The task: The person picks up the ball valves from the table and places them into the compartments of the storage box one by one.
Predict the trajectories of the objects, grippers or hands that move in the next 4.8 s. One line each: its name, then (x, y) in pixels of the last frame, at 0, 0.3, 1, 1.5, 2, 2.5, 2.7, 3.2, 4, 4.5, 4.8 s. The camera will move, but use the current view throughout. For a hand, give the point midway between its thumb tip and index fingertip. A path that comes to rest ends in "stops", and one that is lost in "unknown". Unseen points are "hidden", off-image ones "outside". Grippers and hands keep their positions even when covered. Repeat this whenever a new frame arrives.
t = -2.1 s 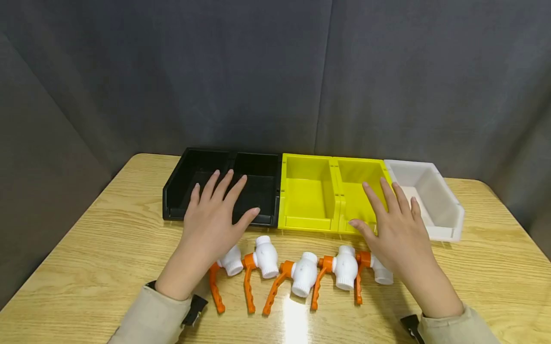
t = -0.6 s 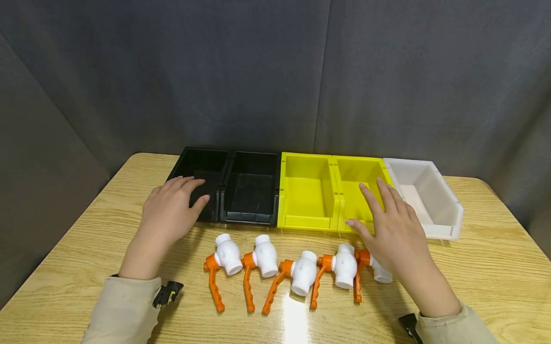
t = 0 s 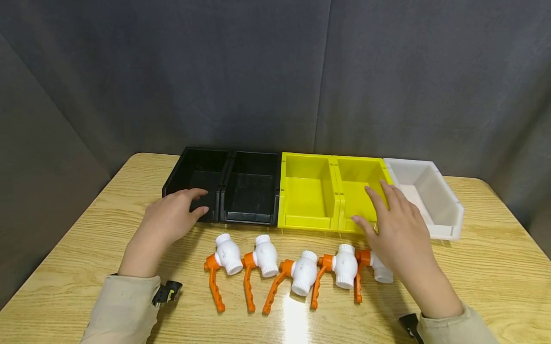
white ball valve with orange handle: (378, 268) (378, 268) (378, 268) (378, 268) (378, 268) (378, 263) (376, 264) (381, 262) (407, 251) (437, 235) (449, 219)
right hand: (357, 201) (364, 204) (374, 222) (369, 245) (362, 255) (362, 261) (361, 264) (367, 265) (390, 250) (414, 235) (423, 217)

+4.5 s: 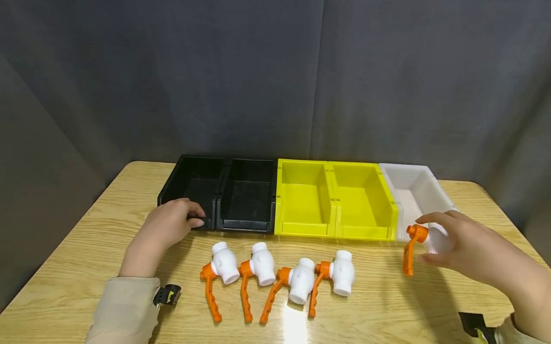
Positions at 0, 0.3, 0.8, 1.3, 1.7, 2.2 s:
white ball valve with orange handle: (432, 240) (444, 224) (457, 210) (444, 201) (433, 194) (421, 194)
right hand: (411, 239) (419, 221) (432, 205) (426, 200) (416, 195) (405, 197)

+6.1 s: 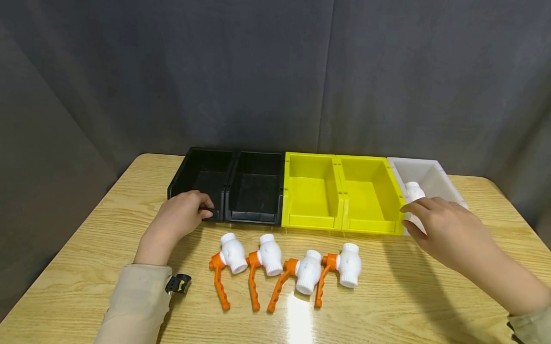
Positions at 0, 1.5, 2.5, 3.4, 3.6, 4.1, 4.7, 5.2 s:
white ball valve with orange handle: (344, 266) (344, 266) (344, 266) (342, 267) (343, 268) (350, 266) (368, 249) (377, 232)
right hand: (398, 218) (342, 250) (328, 262) (328, 263) (330, 264) (336, 263) (353, 245) (361, 233)

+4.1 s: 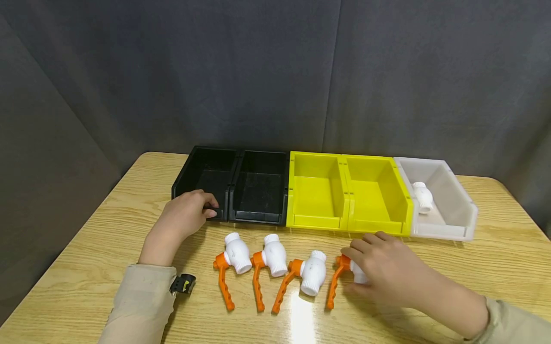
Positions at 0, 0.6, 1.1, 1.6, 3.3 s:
white ball valve with orange handle: (356, 268) (375, 251) (383, 233) (387, 218) hidden
right hand: (342, 265) (359, 246) (368, 234) (371, 219) unknown

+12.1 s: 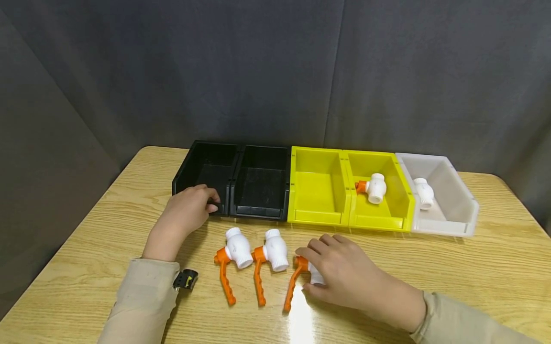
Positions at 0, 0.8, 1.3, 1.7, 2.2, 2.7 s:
white ball valve with orange handle: (314, 269) (322, 262) (327, 250) (329, 231) (329, 208) hidden
right hand: (300, 263) (309, 258) (315, 246) (317, 229) (317, 208) unknown

